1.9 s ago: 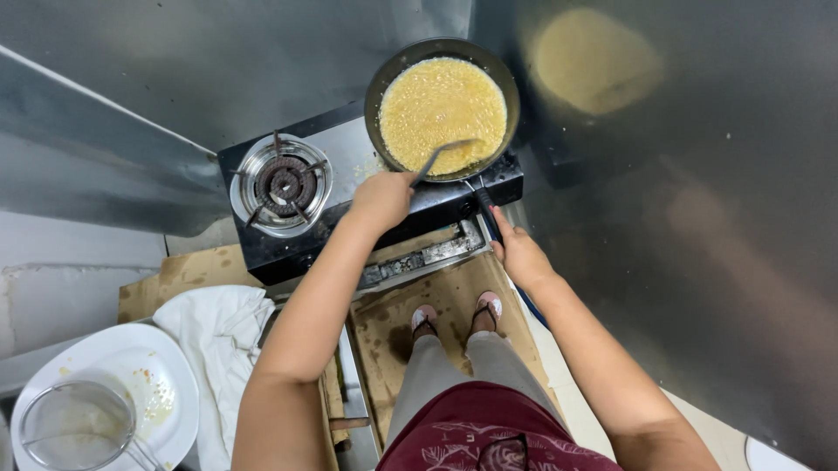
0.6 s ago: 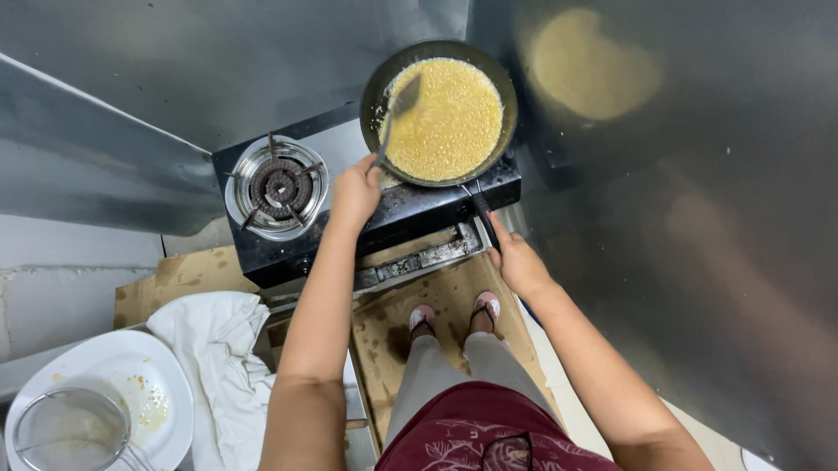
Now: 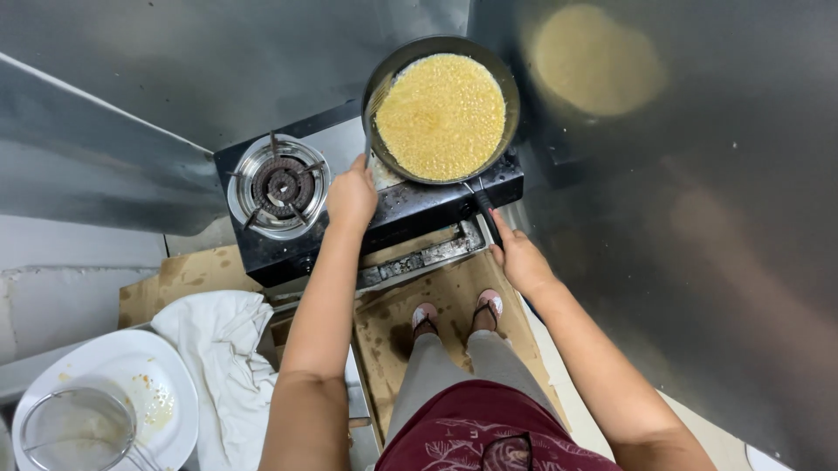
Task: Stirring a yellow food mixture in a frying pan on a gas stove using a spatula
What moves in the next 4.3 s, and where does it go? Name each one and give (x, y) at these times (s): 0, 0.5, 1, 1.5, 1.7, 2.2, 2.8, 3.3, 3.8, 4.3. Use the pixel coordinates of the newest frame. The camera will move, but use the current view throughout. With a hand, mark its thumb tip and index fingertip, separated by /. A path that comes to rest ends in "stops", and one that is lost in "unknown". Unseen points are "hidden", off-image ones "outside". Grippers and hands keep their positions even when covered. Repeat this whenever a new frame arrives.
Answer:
gray slotted spatula: (369, 133) (424, 168) (419, 152) (417, 140) (437, 159) (449, 149) (423, 126) (418, 129) (415, 139) (422, 157)
left hand: (368, 172)/(364, 159) (399, 198)/(405, 191) (407, 212)/(408, 192) (413, 186)/(410, 175) (434, 200)/(434, 197) (438, 194)/(439, 202) (421, 172)/(418, 173) (418, 174)/(414, 177) (424, 187)/(421, 193) (433, 197)/(431, 200)

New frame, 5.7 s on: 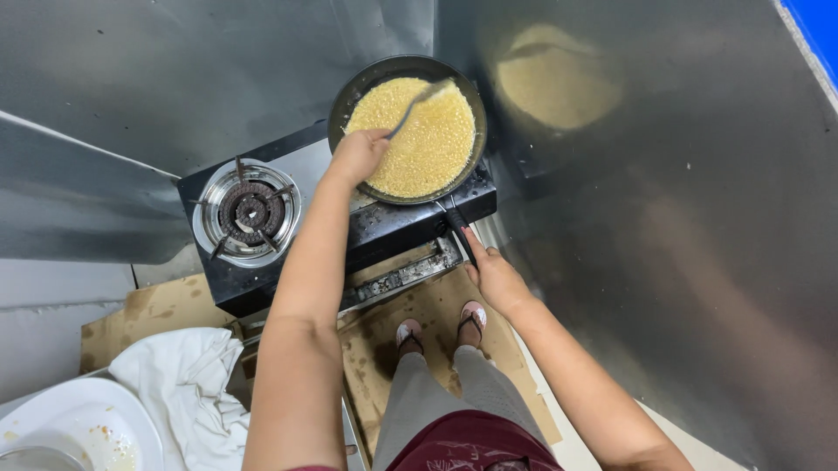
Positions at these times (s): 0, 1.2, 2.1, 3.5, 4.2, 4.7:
gray slotted spatula: (411, 107) (334, 180) (332, 171) (373, 204) (399, 128) (378, 191)
left hand: (390, 148)/(396, 139) (296, 198)/(299, 203) (295, 184)/(302, 191) (352, 237)/(357, 237) (387, 166)/(392, 159) (351, 226)/(359, 222)

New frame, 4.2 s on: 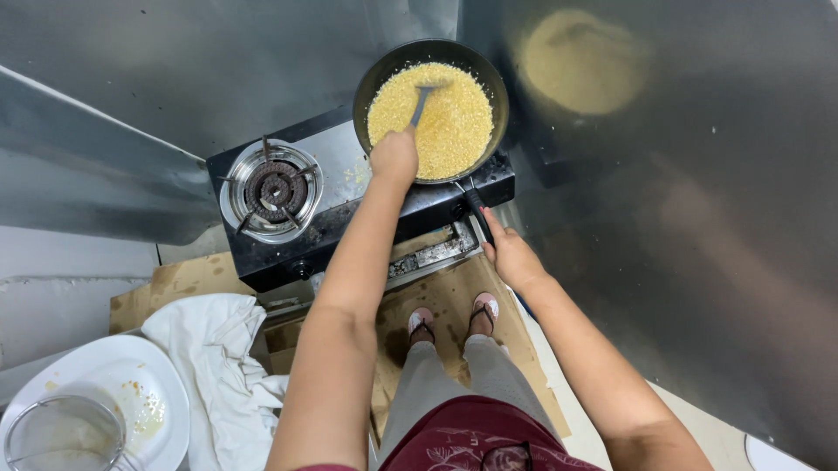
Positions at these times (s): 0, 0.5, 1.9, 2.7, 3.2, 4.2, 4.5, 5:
gray slotted spatula: (420, 105) (399, 164) (428, 151) (398, 145) (426, 157) (369, 124) (393, 90) (442, 105)
left hand: (407, 142)/(412, 136) (372, 196)/(379, 194) (407, 191)/(412, 184) (380, 194)/(384, 181) (417, 206)/(419, 190) (366, 155)/(364, 147) (383, 127)/(385, 121) (411, 131)/(416, 126)

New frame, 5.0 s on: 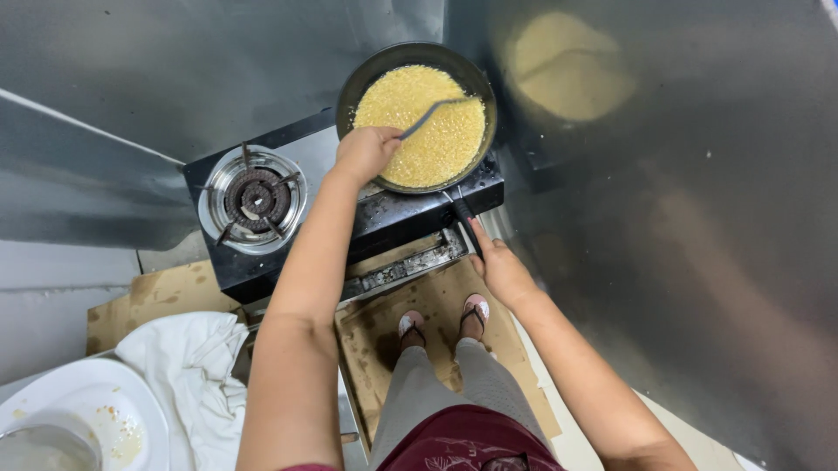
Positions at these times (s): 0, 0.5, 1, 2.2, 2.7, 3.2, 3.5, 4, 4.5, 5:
gray slotted spatula: (427, 115) (359, 172) (345, 128) (401, 146) (398, 148) (390, 161) (394, 153) (361, 157) (367, 189) (395, 209)
left hand: (396, 142)/(401, 136) (327, 188)/(329, 195) (321, 148)/(323, 150) (393, 181)/(394, 186) (392, 181)/(394, 186) (392, 199)/(393, 206) (383, 183)/(384, 183) (355, 218)/(353, 201) (356, 237)/(355, 223) (365, 232)/(374, 223)
right hand: (472, 259)/(475, 219) (475, 261)/(477, 222) (475, 261)/(477, 221) (478, 265)/(480, 228) (479, 263)/(481, 228) (478, 265)/(481, 231) (478, 266)/(482, 231) (479, 282)/(498, 247) (472, 298)/(498, 261) (474, 299)/(499, 264)

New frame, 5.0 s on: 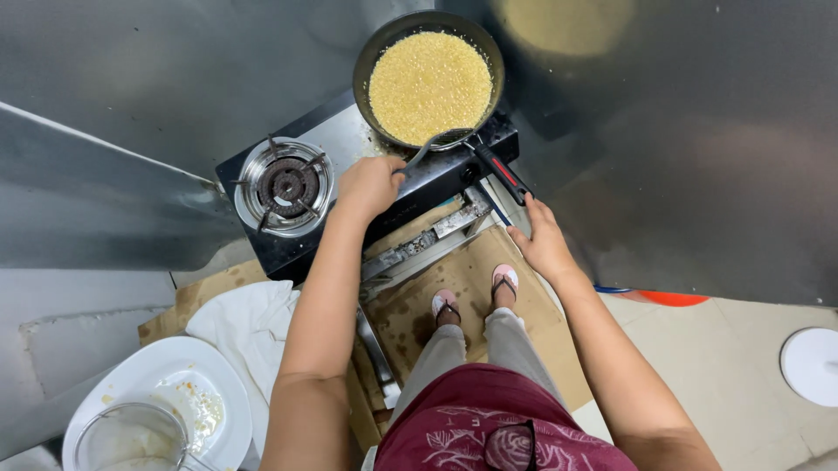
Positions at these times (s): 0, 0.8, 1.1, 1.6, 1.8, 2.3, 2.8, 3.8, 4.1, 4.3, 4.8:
gray slotted spatula: (423, 150) (399, 115) (385, 131) (372, 142) (367, 147) (370, 148) (376, 149) (399, 99) (392, 136) (406, 141) (412, 58)
left hand: (399, 176)/(404, 168) (397, 167)/(394, 154) (385, 179)/(380, 169) (376, 192)/(372, 181) (371, 200)/(367, 187) (372, 207)/(368, 195) (373, 208)/(368, 193) (374, 139)/(378, 135) (367, 151)/(368, 154) (388, 166)/(389, 167) (404, 92)/(404, 90)
right hand: (509, 228)/(527, 194) (510, 232)/(528, 195) (512, 232)/(529, 195) (512, 235)/(530, 197) (512, 234)/(530, 197) (511, 216)/(521, 177) (514, 204)/(514, 173) stops

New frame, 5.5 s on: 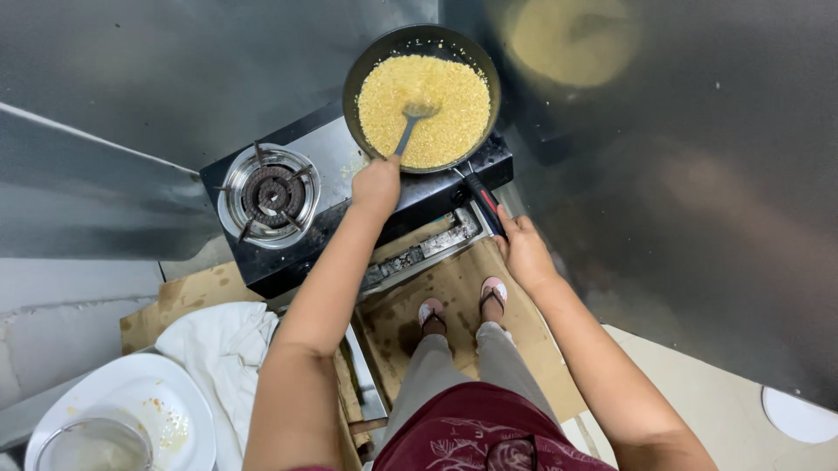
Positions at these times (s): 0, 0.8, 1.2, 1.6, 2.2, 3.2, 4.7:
gray slotted spatula: (407, 132) (402, 166) (396, 97) (409, 75) (434, 130) (392, 107) (366, 141)
left hand: (390, 171)/(393, 170) (380, 198)/(383, 188) (386, 138)/(387, 130) (408, 113)/(407, 109) (409, 166)/(416, 156) (378, 145)/(383, 137) (341, 178)/(348, 178)

